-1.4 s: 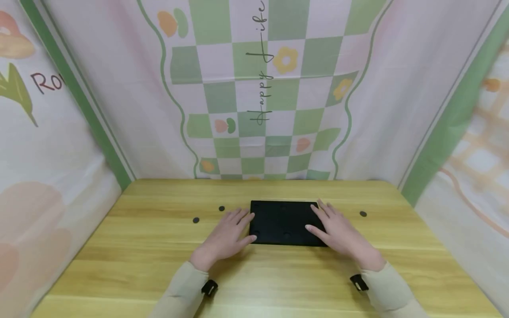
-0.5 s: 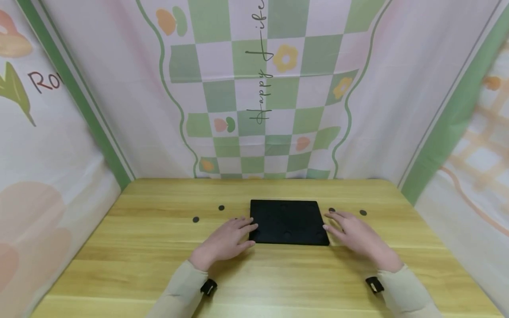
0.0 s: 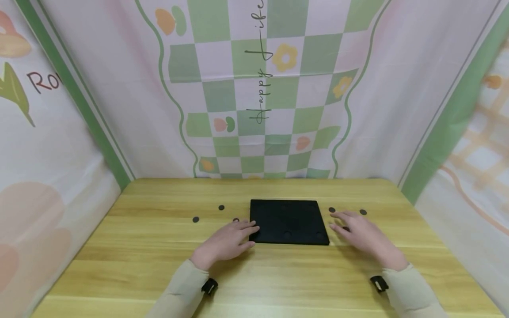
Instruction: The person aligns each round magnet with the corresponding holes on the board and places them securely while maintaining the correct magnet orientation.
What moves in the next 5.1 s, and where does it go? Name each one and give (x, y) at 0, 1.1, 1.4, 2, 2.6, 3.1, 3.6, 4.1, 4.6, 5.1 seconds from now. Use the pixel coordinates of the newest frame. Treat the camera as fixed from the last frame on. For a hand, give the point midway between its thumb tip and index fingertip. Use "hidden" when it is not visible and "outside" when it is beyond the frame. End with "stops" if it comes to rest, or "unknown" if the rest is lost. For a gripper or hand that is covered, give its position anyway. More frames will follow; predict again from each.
right hand: (341, 219) (350, 223) (351, 223) (355, 225) stops

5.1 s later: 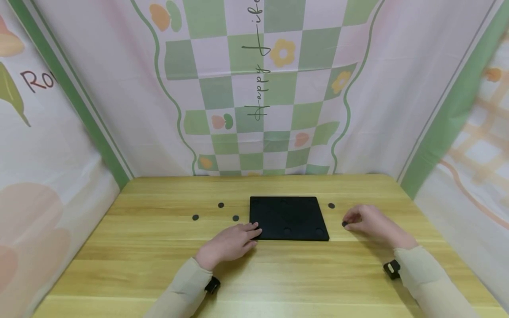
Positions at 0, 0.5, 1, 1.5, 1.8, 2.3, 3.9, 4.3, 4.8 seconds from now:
round dark magnet: (345, 223) (345, 224) (345, 223) (345, 223) (346, 223) (346, 222) (334, 220) (330, 221) (328, 222)
right hand: (354, 224) (355, 226) (356, 226) (356, 226) (357, 226) (357, 224) (346, 222) (343, 222) (341, 224)

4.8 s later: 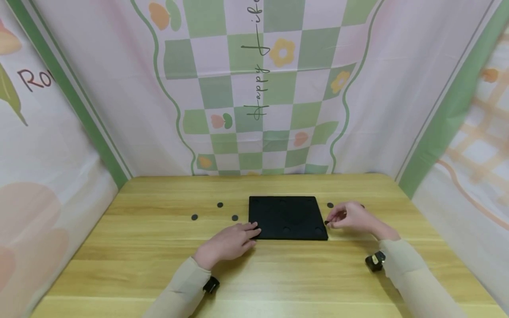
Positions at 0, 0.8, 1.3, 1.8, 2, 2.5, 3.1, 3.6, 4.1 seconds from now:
round dark magnet: (327, 222) (323, 225) (321, 226) (320, 227) stops
right hand: (340, 223) (337, 225) (335, 226) (334, 228) stops

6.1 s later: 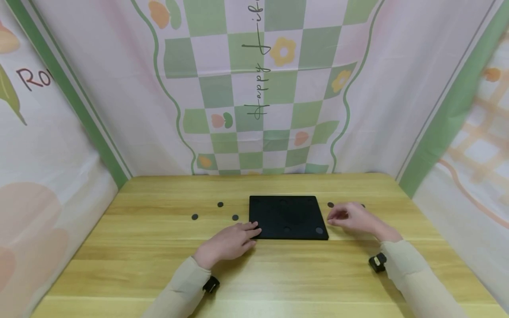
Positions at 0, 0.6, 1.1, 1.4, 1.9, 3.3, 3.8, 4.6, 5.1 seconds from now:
right hand: (340, 222) (344, 220) (346, 219) (347, 218) (348, 216) (357, 211) (363, 208) (373, 207) (375, 207)

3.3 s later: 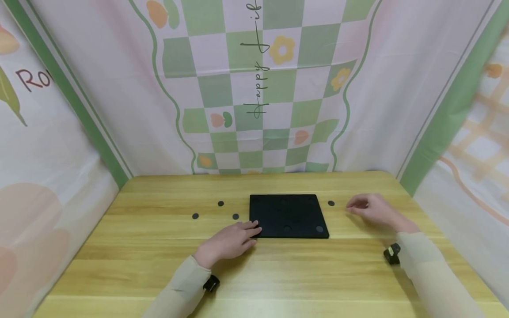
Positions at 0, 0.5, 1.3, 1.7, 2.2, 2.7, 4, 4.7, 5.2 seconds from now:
right hand: (357, 210) (364, 206) (373, 205) stops

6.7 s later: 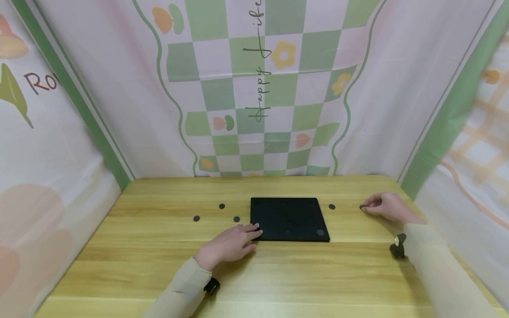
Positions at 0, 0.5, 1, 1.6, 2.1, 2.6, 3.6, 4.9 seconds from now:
round dark magnet: (363, 206) (360, 204) (357, 203) (352, 201) (347, 200) (343, 199) (335, 198) (325, 198)
right hand: (374, 209) (372, 207) (368, 206) (364, 205) (359, 204) (355, 203) (346, 200) (337, 200)

